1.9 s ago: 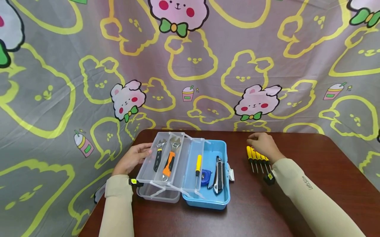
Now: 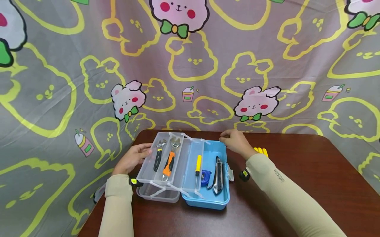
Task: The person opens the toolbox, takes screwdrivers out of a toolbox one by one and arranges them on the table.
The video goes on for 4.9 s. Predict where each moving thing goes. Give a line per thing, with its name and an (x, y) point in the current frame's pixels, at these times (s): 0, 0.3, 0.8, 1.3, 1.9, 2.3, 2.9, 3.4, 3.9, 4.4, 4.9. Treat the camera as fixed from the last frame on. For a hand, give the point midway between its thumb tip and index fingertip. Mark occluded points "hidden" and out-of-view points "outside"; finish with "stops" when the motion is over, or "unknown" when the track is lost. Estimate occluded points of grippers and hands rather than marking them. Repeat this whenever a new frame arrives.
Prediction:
right hand: (220, 138) (214, 138) (206, 141) (198, 140) (187, 140) (183, 142) (181, 146) (180, 150) (180, 151) (181, 152) (185, 149)

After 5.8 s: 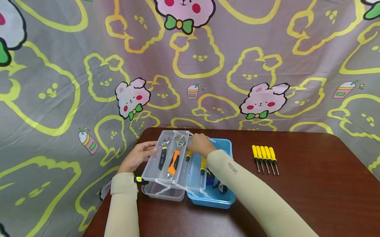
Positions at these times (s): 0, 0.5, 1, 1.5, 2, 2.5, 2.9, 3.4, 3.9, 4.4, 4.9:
yellow and black screwdriver: (188, 157) (194, 156) (195, 155) (195, 153) (196, 150) (198, 149) (201, 146) (207, 144) (213, 143) (219, 142) (223, 142)
right hand: (190, 150) (191, 148) (188, 144) (189, 142) (192, 138) (193, 136) (195, 133) (201, 132) (207, 130) (213, 130) (218, 131)

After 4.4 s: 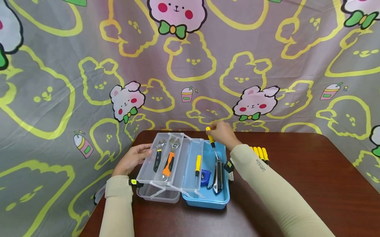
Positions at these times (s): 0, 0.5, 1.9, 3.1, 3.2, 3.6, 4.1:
yellow and black screwdriver: (213, 143) (217, 143) (230, 142) (242, 143) (243, 143) (247, 143) (253, 144)
right hand: (207, 131) (212, 132) (226, 131) (238, 132) (239, 132) (244, 133) (249, 135)

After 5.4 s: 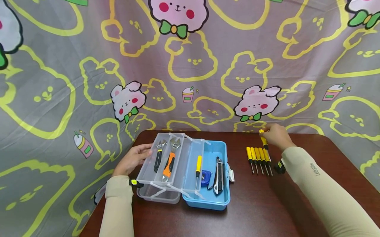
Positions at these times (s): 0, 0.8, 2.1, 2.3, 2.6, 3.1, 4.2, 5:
yellow and black screwdriver: (265, 145) (271, 151) (274, 157) (274, 158) (274, 159) stops
right hand: (262, 136) (268, 142) (271, 148) (271, 148) (271, 150) stops

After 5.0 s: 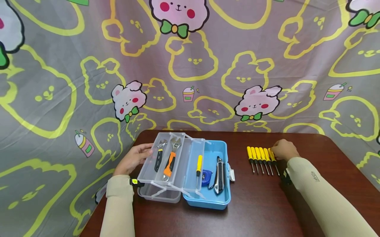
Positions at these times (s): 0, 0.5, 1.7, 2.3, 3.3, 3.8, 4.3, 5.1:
right hand: (274, 152) (269, 145) (242, 138) (230, 138) (216, 137) (208, 138) (202, 142) (194, 158)

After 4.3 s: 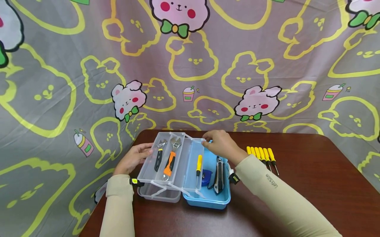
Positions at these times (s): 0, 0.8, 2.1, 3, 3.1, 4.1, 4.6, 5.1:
yellow and black screwdriver: (198, 170) (198, 170) (196, 171) (193, 164) (193, 164) (194, 162) (196, 160) (199, 154)
right hand: (201, 142) (194, 157) (190, 163) (188, 149) (188, 148) (190, 148) (193, 144) (197, 139)

